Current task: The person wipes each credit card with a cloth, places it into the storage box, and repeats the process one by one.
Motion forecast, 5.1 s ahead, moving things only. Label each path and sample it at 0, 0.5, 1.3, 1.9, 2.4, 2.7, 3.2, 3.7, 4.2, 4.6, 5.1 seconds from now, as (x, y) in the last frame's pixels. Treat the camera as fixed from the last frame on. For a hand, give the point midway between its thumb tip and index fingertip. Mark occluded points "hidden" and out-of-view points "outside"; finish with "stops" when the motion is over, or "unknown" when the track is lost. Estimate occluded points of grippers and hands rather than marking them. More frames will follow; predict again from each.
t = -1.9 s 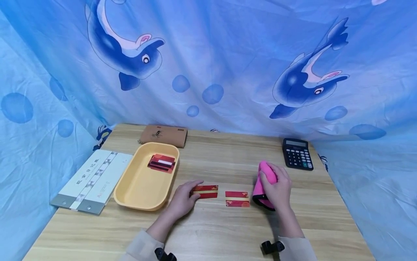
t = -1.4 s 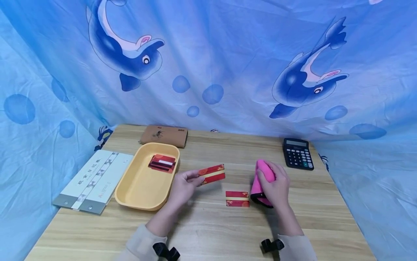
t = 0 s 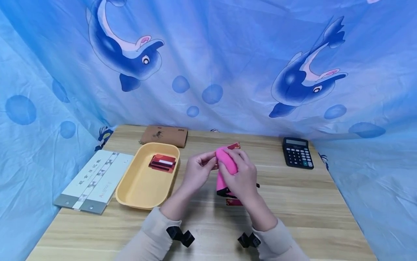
red credit card: (231, 149) (228, 153) (221, 162) (211, 156) (198, 157) (192, 159) (196, 160) (206, 157) (211, 159) (227, 158) (228, 159)
pink cloth with black trim: (225, 172) (219, 177) (233, 173) (242, 173) (242, 174) (243, 174) (244, 175) (242, 175) (236, 177) (225, 178) (218, 180)
left hand: (214, 157) (211, 158) (209, 163) (197, 162) (196, 161) (194, 162) (192, 158) (195, 157) (200, 160) (216, 168) (212, 168)
right hand: (219, 155) (212, 162) (228, 158) (238, 157) (239, 158) (240, 158) (241, 159) (238, 159) (231, 162) (219, 164) (212, 167)

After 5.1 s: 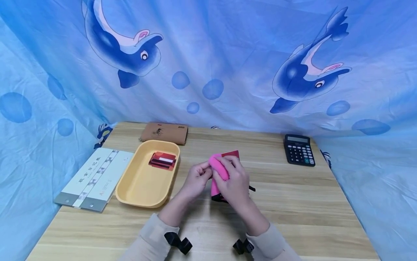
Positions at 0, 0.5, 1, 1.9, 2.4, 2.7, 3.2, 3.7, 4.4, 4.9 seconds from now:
red credit card: (229, 156) (219, 163) (216, 160) (186, 150) (169, 148) (165, 147) (163, 150) (164, 155) stops
pink cloth with black trim: (218, 177) (228, 172) (244, 170) (254, 172) (255, 173) stops
left hand: (212, 165) (211, 166) (202, 162) (172, 151) (155, 148) (150, 147) (148, 150) (151, 155) (152, 154) (162, 145)
right hand: (212, 164) (224, 156) (240, 153) (251, 155) (253, 155) stops

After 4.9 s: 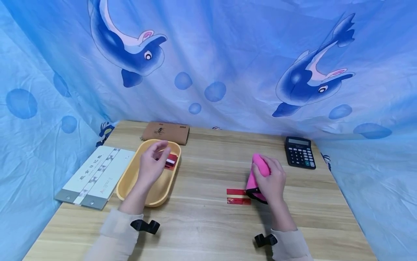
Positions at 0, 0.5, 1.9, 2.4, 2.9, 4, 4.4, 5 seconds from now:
red credit card: (238, 196) (238, 196) (238, 197) (229, 192) (221, 185) (219, 160) (224, 164) (224, 164)
pink cloth with black trim: (257, 178) (262, 182) (271, 193) (272, 193) (270, 194) (253, 182) (236, 176) (231, 175)
left hand: (164, 146) (195, 170) (233, 196) (223, 194) (212, 184) (206, 159) (216, 163) (213, 163)
right hand: (255, 160) (260, 164) (271, 177) (271, 176) (269, 177) (248, 165) (230, 160) (225, 160)

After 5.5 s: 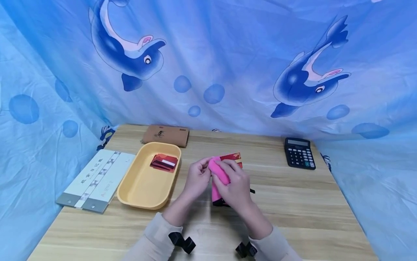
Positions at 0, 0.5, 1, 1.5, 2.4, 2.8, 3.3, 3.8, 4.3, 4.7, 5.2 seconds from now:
red credit card: (231, 160) (221, 162) (213, 160) (194, 157) (207, 157) (215, 158) (234, 156) (232, 154) (231, 155) (222, 161) (208, 158)
pink cloth with black trim: (218, 181) (244, 173) (244, 175) (244, 175) (237, 178) (234, 178) (226, 176) (222, 177) (219, 175) (233, 170) (246, 173)
left hand: (212, 162) (205, 159) (202, 164) (195, 159) (194, 151) (204, 156) (219, 163) (217, 161) (215, 162) (211, 163) (194, 160)
right hand: (212, 167) (239, 155) (240, 158) (239, 159) (232, 163) (228, 163) (221, 162) (215, 162) (214, 160) (230, 155) (243, 156)

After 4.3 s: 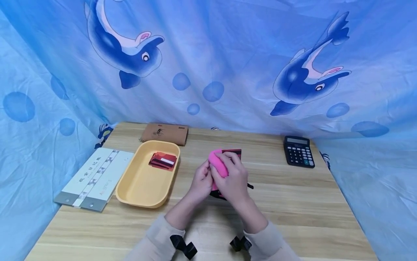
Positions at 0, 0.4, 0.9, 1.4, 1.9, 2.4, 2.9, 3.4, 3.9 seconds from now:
red credit card: (230, 153) (221, 159) (207, 157) (188, 154) (165, 150) (164, 156) (165, 158) (168, 161) (168, 161)
pink cloth with black trim: (218, 173) (233, 169) (245, 171) (250, 173) (254, 174) (255, 175) (255, 174) (260, 177) (268, 183)
left hand: (214, 161) (210, 161) (193, 159) (172, 153) (148, 150) (147, 156) (153, 157) (154, 150) (164, 151)
right hand: (213, 158) (229, 153) (242, 154) (247, 155) (251, 156) (253, 157) (253, 156) (255, 159) (261, 168)

